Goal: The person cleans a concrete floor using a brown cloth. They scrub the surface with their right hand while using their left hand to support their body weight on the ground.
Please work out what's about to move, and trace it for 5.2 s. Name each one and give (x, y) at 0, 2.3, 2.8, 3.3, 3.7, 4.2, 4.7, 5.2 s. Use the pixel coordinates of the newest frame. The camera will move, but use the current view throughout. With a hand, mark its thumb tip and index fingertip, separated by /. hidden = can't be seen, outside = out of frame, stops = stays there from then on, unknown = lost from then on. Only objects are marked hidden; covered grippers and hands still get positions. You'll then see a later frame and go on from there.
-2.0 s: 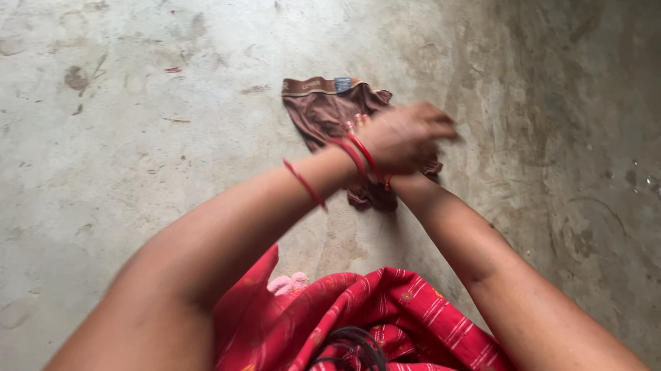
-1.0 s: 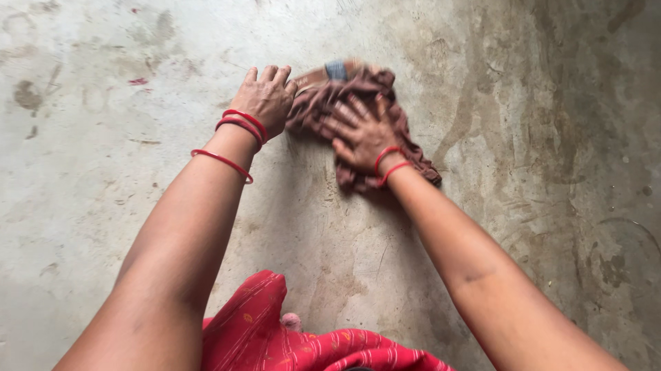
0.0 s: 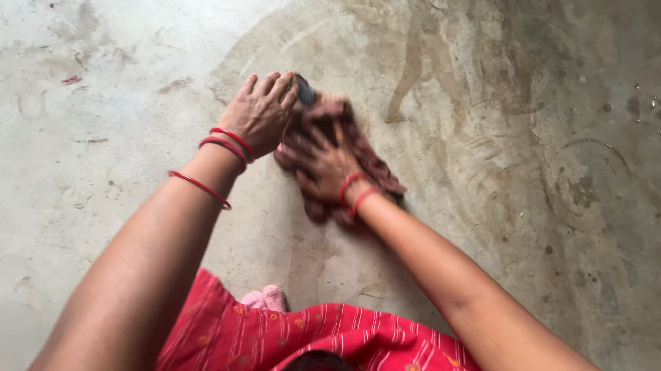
brown cloth: (335, 149) outside (537, 33) outside outside (538, 61) (419, 99) (367, 179)
left hand: (273, 120)/(291, 84) (442, 60)/(418, 24) (447, 58)/(427, 25) (450, 52)/(430, 22) (444, 26)/outside (385, 51)/(369, 13) (323, 53)/(310, 24) (238, 68)/(231, 54)
right hand: (300, 177)/(283, 149) outside (501, 11)/outside outside outside (495, 16)/outside (399, 134)/(379, 98) (351, 218)/(320, 192)

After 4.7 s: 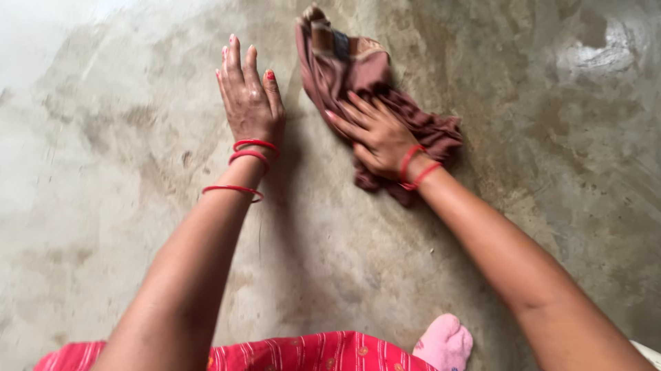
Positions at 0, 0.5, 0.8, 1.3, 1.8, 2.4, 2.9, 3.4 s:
brown cloth: (372, 111) (335, 196) (256, 98) (283, 75) (235, 182) (7, 152) (120, 109) outside
left hand: (269, 75)/(251, 47) (173, 98)/(161, 83) (169, 95)/(163, 83) outside outside outside outside outside
right hand: (358, 146)/(333, 114) (325, 236)/(290, 217) (244, 130)/(212, 107) (271, 93)/(260, 64) (196, 194)/(192, 166) outside (112, 143)/(107, 105) outside

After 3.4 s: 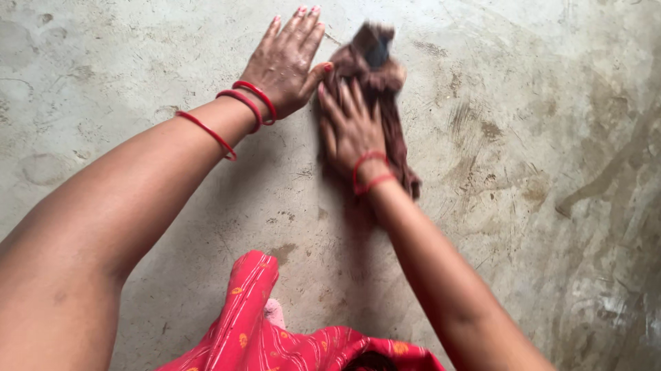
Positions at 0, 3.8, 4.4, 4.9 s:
brown cloth: (366, 111) hidden (218, 156) (475, 115)

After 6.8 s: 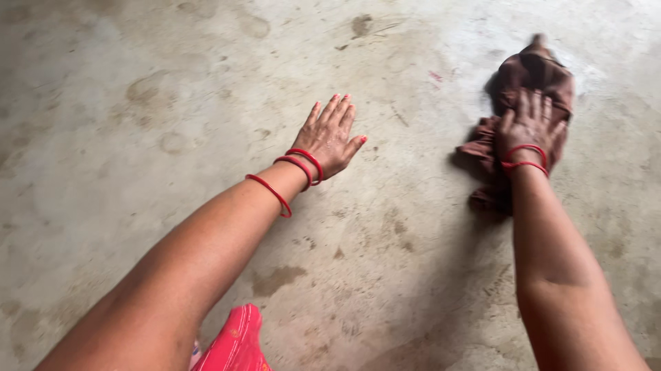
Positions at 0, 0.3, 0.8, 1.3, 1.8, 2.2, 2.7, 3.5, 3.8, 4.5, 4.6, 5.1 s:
brown cloth: (522, 122) (555, 160) (392, 216) (302, 105) (392, 78) (287, 89) (286, 1) (201, 118) (228, 61) (206, 203) (226, 199) (233, 148)
left hand: (362, 139)/(349, 106) (399, 156)/(390, 119) (365, 163)/(357, 124) (265, 79)/(249, 43) (201, 55)/(186, 23) (201, 54)/(187, 24) (167, 47)/(160, 26) (175, 57)/(168, 32) (152, 70)/(147, 41) (144, 110)/(139, 75) (146, 113)/(142, 80) (117, 118)/(115, 82)
right hand: (504, 116)/(519, 90) (531, 161)/(556, 138) (358, 215)/(370, 179) (272, 109)/(268, 72) (370, 87)/(396, 57) (262, 87)/(268, 48) outside (172, 139)/(158, 101) (200, 63)/(204, 23) (218, 241)/(183, 207) (242, 231)/(205, 199) (221, 186)/(202, 139)

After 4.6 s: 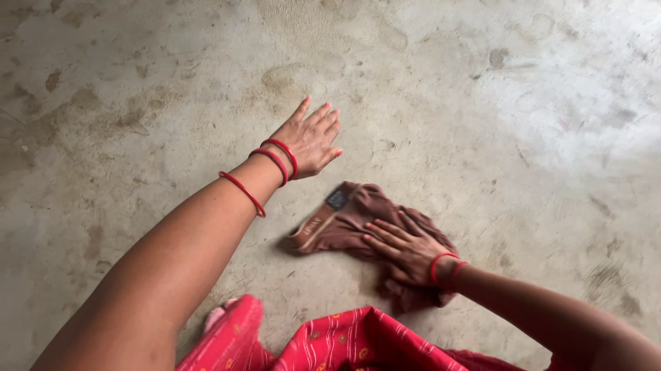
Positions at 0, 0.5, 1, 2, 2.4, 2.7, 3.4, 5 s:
brown cloth: (380, 237) (397, 194) (311, 142) (306, 114) (344, 13) outside (490, 13) (459, 22)
left hand: (336, 152)/(334, 121) (312, 152)/(311, 119) (286, 112)/(280, 84) (283, 72)/(270, 46) (325, 24)/(307, 8) (358, 41)/(337, 24) (364, 70)/(345, 46) (352, 14)/outside
right hand: (389, 270)/(363, 234) (376, 224)/(371, 180) (289, 158)/(287, 125) (272, 126)/(276, 87) (327, 23)/outside outside (467, 15)/outside outside

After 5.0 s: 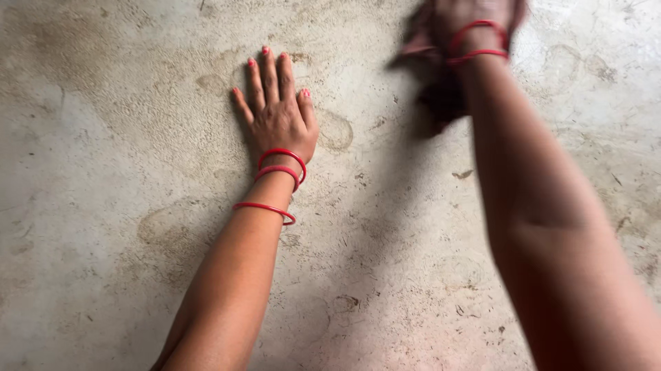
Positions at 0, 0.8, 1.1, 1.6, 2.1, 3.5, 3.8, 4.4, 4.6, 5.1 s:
brown cloth: (452, 46) (587, 131) (471, 119) (472, 16) (633, 80) (637, 157) (497, 121) (524, 3) (631, 31) outside
left hand: (304, 94)/(280, 52) (393, 69)/(370, 30) (394, 74)/(367, 38) (393, 80)/(370, 42) (393, 70)/(369, 33) (398, 72)/(373, 33) (399, 69)/(375, 33) (405, 70)/(387, 33) (406, 71)/(388, 34) (400, 67)/(380, 28)
right hand: (451, 9)/(455, 11) (548, 132)/(589, 88) (424, 125)/(447, 71) (450, 20)/outside (599, 80)/(642, 44) (593, 158)/(645, 128) (448, 109)/(487, 63) (490, 18)/outside (615, 35)/outside (658, 175)/outside

